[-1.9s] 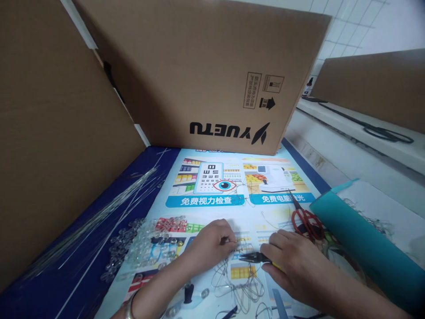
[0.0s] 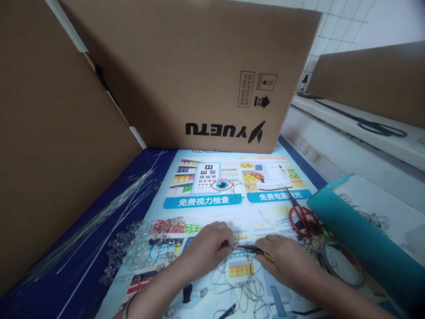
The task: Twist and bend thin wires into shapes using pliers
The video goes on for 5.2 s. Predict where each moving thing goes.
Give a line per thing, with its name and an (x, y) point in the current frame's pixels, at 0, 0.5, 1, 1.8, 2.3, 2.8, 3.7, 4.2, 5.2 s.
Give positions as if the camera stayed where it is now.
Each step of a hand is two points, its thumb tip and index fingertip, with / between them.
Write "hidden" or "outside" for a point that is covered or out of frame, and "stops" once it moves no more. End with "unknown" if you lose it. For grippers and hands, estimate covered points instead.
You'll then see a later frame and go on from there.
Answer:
left hand: (227, 247)/(233, 250) (230, 247)/(234, 251) (237, 241)/(238, 248) (235, 240)/(235, 249) (235, 241)/(235, 249) (234, 241)/(235, 250) (236, 243)/(239, 250) (232, 247)/(241, 251) (234, 243)/(240, 250)

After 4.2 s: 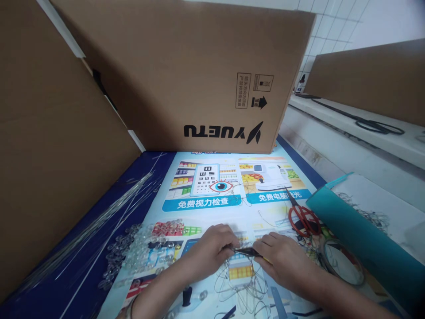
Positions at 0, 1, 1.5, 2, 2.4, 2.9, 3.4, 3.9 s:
right hand: (259, 258)/(258, 256) (260, 259)/(260, 255) (260, 256)/(261, 255) (261, 253)/(262, 253) (260, 251)/(257, 248) (259, 249)/(258, 248) (258, 251)/(261, 252) (261, 254)/(264, 253)

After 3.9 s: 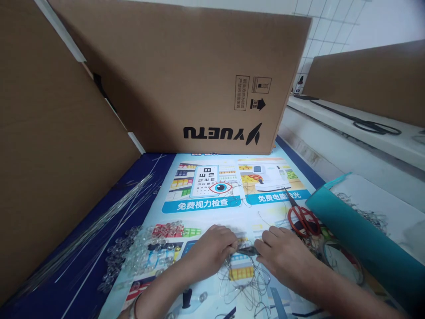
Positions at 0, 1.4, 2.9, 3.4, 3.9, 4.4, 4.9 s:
yellow-handled needle-nose pliers: (256, 252) (274, 252) (270, 251) (269, 248) (274, 249) (269, 257) (265, 257)
left hand: (234, 245)/(234, 253) (237, 244)/(233, 256) (230, 238)/(232, 244) (231, 237)/(232, 244) (233, 241)/(235, 246) (237, 241)/(237, 248) (236, 243)/(237, 248)
right hand: (261, 254)/(264, 254) (273, 258)/(271, 252) (271, 255)/(269, 251) (271, 253)/(269, 251) (275, 254)/(274, 249) (271, 261)/(272, 260) (277, 260)/(272, 259)

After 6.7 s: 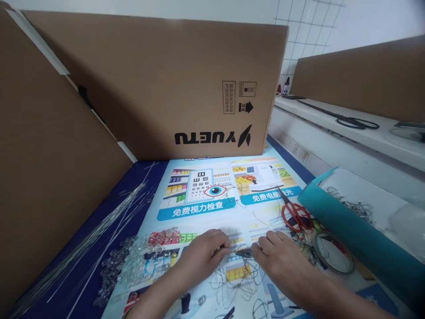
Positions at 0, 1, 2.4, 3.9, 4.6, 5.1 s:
yellow-handled needle-nose pliers: (252, 253) (252, 255) (264, 238) (268, 237) stops
thin bent wire piece: (233, 247) (235, 250) (237, 245) (241, 248) stops
left hand: (227, 248)/(229, 252) (232, 248)/(233, 254) (231, 245)/(233, 250) (234, 250)/(235, 255) stops
right hand: (262, 258)/(258, 253) (261, 259)/(256, 254) (256, 255)/(255, 248) (252, 259)/(242, 244) (251, 260)/(242, 247) (251, 256)/(244, 246)

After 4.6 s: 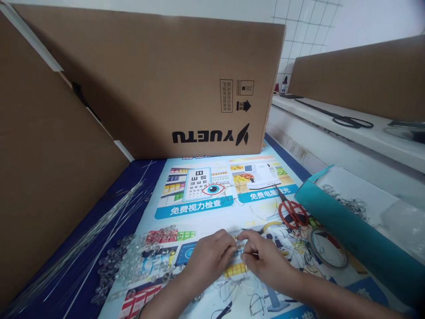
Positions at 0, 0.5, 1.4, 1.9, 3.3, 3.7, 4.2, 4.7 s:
left hand: (231, 246)/(233, 252) (233, 247)/(234, 252) (233, 248)/(235, 251) (232, 246)/(237, 251) (227, 247)/(239, 244) (229, 242)/(232, 247) stops

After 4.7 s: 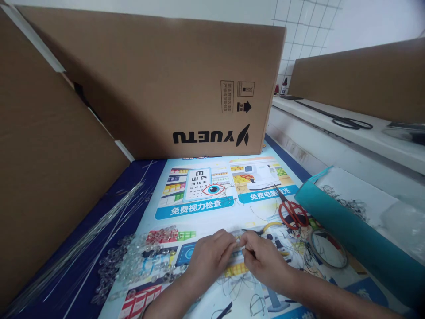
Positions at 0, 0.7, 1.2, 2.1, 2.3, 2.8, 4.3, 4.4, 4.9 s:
yellow-handled needle-nose pliers: (266, 234) (266, 234) (263, 235) (264, 229) (263, 231) (256, 241) stops
right hand: (249, 250)/(242, 247) (249, 250)/(244, 245) (258, 237)/(256, 237) (273, 245)/(266, 235) (267, 238)/(264, 233) (259, 245)/(260, 242) stops

